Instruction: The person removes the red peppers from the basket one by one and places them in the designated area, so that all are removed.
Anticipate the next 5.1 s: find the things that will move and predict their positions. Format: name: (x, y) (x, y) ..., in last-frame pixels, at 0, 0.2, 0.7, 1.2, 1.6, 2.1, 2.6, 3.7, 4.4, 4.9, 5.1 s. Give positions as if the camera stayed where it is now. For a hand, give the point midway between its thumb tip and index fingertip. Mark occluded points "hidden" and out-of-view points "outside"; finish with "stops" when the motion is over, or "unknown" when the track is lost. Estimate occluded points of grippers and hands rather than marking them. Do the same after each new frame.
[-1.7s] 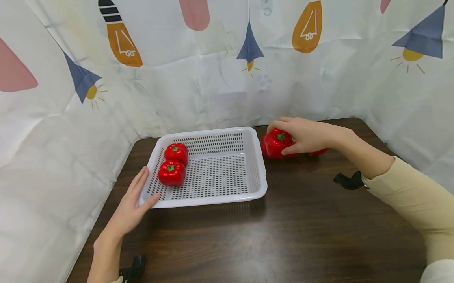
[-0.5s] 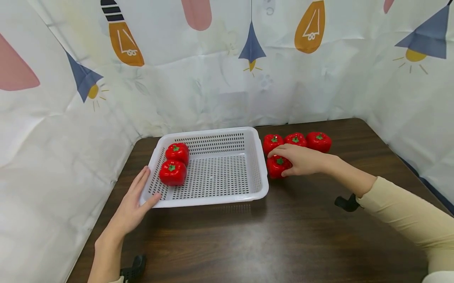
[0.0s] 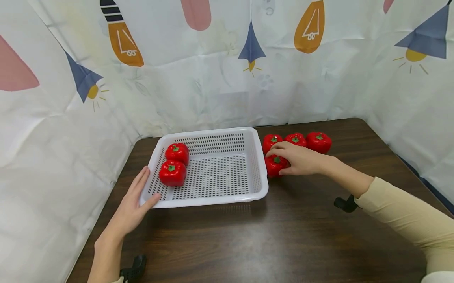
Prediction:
red bell pepper: (172, 173) (172, 173) (172, 173) (172, 173) (172, 173) (172, 173) (172, 174) (175, 179) (186, 173) (204, 165) (216, 160)
right hand: (268, 168) (268, 167) (268, 164) (245, 141) (204, 147) (168, 165) (161, 175) (160, 183) (174, 178) (194, 171) (205, 166)

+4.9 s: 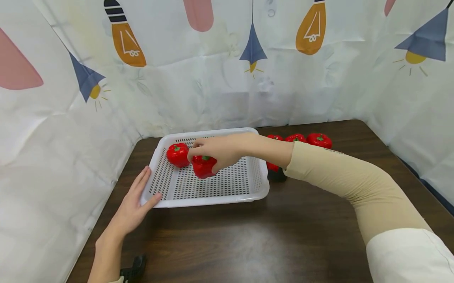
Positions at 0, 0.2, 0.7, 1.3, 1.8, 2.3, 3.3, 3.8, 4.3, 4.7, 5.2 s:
red bell pepper: (205, 165) (217, 160) (248, 145) (282, 141) (302, 144) (307, 153) (304, 163) stops
right hand: (195, 171) (207, 166) (237, 151) (272, 145) (293, 147) (300, 158) (298, 166) (295, 163) (292, 154) (275, 141) (241, 138)

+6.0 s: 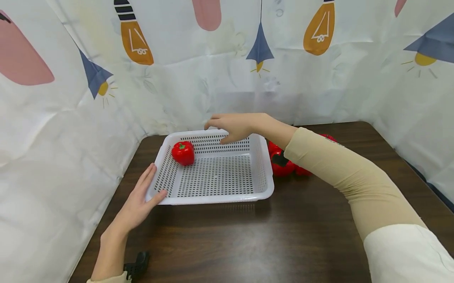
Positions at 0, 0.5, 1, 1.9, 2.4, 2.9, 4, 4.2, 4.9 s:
red bell pepper: (183, 153) (183, 153) (182, 153) (183, 156) (188, 159) (200, 163) (216, 167) (216, 166) (240, 151)
right hand: (205, 138) (184, 146) (173, 150) (170, 156) (174, 161) (187, 165) (204, 171) (206, 171) (230, 153)

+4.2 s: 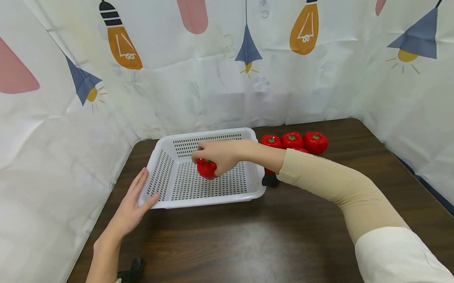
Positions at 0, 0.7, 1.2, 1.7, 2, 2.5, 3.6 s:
red bell pepper: (209, 167) (231, 152) (258, 142) (284, 137) (296, 135) (318, 141) (330, 167)
right hand: (198, 173) (221, 154) (248, 143) (274, 138) (288, 136) (310, 143) (322, 169)

